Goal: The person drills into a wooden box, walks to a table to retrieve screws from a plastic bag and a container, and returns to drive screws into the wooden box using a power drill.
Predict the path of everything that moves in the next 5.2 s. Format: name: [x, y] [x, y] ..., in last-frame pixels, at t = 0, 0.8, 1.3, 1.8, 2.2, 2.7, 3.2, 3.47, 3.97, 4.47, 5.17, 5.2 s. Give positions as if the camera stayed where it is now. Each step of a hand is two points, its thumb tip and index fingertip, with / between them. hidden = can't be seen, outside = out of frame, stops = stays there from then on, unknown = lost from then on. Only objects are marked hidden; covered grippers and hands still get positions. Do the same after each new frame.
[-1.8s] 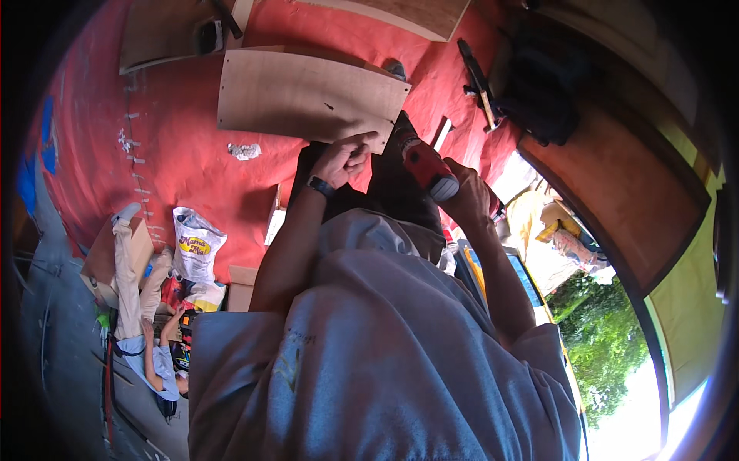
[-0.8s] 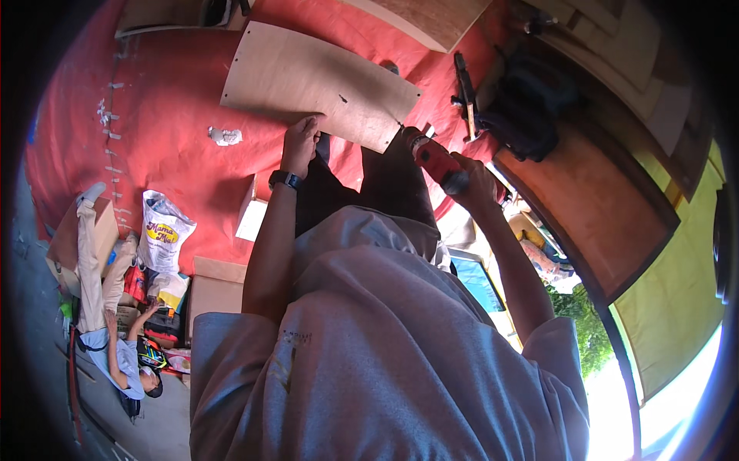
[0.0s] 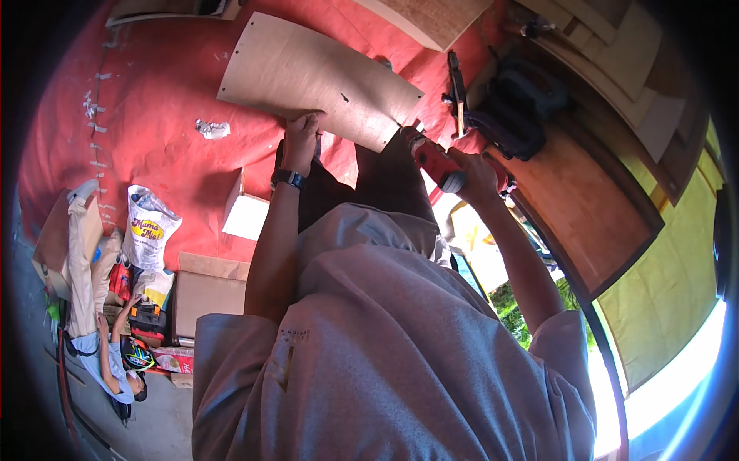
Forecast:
red cordless drill: [436, 163] [436, 162] [436, 157] [447, 168] [445, 207] [442, 203] [433, 189] [440, 197] [424, 215] [352, 184] [283, 86] [282, 85]
left hand: [318, 114]/[326, 114] [317, 116]/[327, 117] [315, 120]/[327, 126] [289, 142]/[305, 146] [308, 151]/[324, 140] [337, 184]/[349, 173] [339, 213]/[346, 210] [340, 243]/[344, 228] [321, 206]/[334, 185] [196, 145]/[216, 134] [180, 100]/[171, 128] [180, 100]/[170, 128]
right hand: [444, 173]/[451, 164] [441, 172]/[451, 163] [446, 163]/[452, 155] [456, 164]/[461, 159] [450, 219]/[460, 207] [438, 214]/[444, 194] [431, 206]/[437, 195] [433, 219]/[438, 199] [419, 235]/[429, 220] [329, 203]/[358, 174] [264, 114]/[286, 101] [264, 113]/[286, 100]

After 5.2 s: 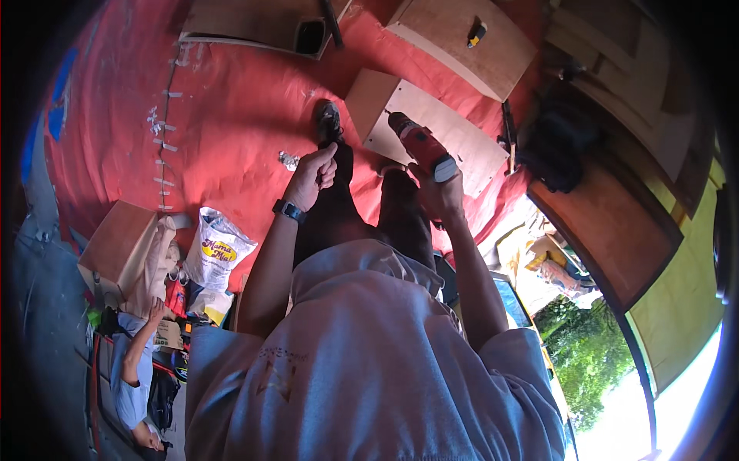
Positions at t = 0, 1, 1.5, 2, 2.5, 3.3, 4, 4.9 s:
red cordless drill: [424, 149] [432, 126] [437, 143] [423, 154] [438, 138] [432, 143] stops
left hand: [331, 144]/[319, 168] [341, 147]/[335, 166] [366, 141]/[361, 158] [378, 135]/[366, 155] [380, 137]/[371, 153] [379, 137]/[370, 156] [379, 134]/[369, 156] [370, 131]/[367, 143]
right hand: [413, 170]/[423, 160] [436, 146]/[441, 128] [411, 162]/[420, 166] [430, 165]/[438, 152] [451, 120]/[442, 115] [427, 165]/[435, 150] [443, 146]/[447, 132] [431, 151]/[440, 137]

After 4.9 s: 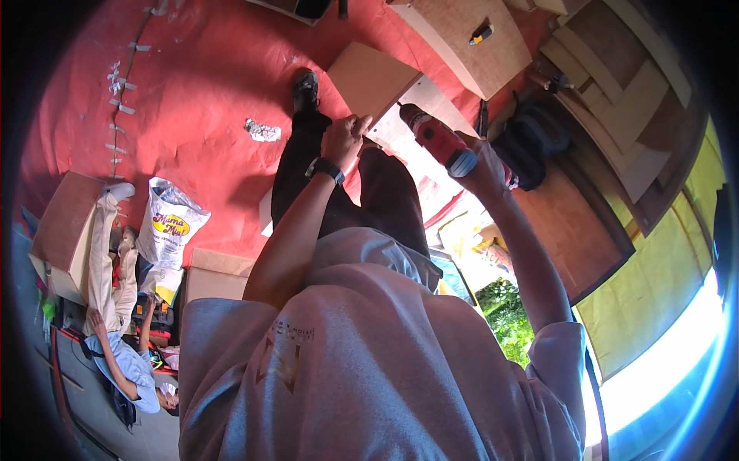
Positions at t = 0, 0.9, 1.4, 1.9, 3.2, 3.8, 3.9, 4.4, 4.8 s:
red cordless drill: [441, 143] [429, 170] [458, 216] [454, 212] [433, 197] [422, 195] stops
left hand: [370, 118]/[361, 129] [389, 103]/[389, 96] [431, 134]/[427, 130] [390, 133]/[397, 131] [388, 116]/[393, 118] [382, 114]/[390, 117] stops
right hand: [441, 156]/[451, 142] [434, 189]/[444, 179] [458, 233]/[464, 224] [455, 230]/[460, 219] [426, 215]/[434, 194] [418, 217]/[425, 193] [417, 217]/[424, 193] [417, 216]/[425, 192] [416, 213]/[431, 184]

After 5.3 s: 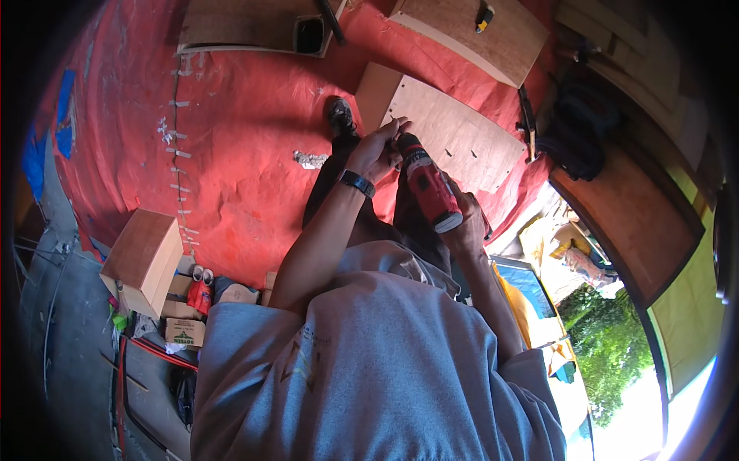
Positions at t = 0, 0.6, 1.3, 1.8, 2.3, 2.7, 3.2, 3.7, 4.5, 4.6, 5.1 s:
red cordless drill: [431, 187] [425, 169] [435, 155] [434, 150] [438, 141] [441, 139] [444, 141] [434, 135] [528, 172] [527, 184] [531, 215]
black screw: [400, 128] [395, 121] [387, 112] [386, 111] [385, 111] [387, 111] hidden hidden hidden hidden hidden
left hand: [394, 121]/[405, 122] [389, 111]/[401, 113] [381, 129]/[388, 138] [385, 135]/[391, 140] [389, 134]/[395, 140] [390, 133]/[397, 139] [392, 137]/[397, 142] [390, 133]/[397, 137] [432, 154]/[420, 159] [439, 149]/[425, 152] [454, 139]/[445, 137]
right hand: [425, 209]/[442, 172] [421, 190]/[435, 161] [435, 179]/[446, 160] [436, 174]/[448, 154] [439, 156]/[450, 138] [447, 154]/[451, 133] [454, 154]/[452, 134] [445, 151]/[453, 137] [529, 199]/[536, 177] [530, 208]/[537, 188] [528, 234]/[535, 219]

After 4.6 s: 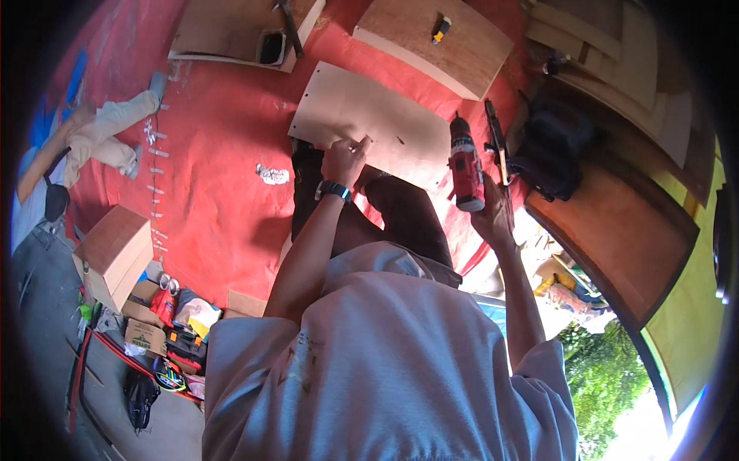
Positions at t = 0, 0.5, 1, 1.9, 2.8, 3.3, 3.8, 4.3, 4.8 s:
red cordless drill: [465, 168] [489, 219] [488, 221] [457, 239] [486, 245] [485, 255] [510, 201] [492, 93] [479, 54]
open plywood box: [372, 122] [372, 122] [372, 122] [372, 122] [372, 122] [372, 122] [363, 126] [358, 129] [369, 123]
left hand: [367, 140]/[356, 148] [388, 133]/[381, 134] [399, 137]/[388, 135] [252, 48]/[256, 59] [288, 251]/[293, 263] [306, 188]/[313, 201] [350, 147]/[347, 159] [353, 137]/[346, 148] [364, 141]/[361, 153]
right hand: [473, 198]/[478, 171] [481, 238]/[488, 220] [482, 241]/[489, 226] [446, 272]/[457, 259] [476, 252]/[479, 245] [482, 263]/[482, 262] [500, 216]/[503, 207] [491, 118]/[495, 104] [479, 72]/[484, 60]

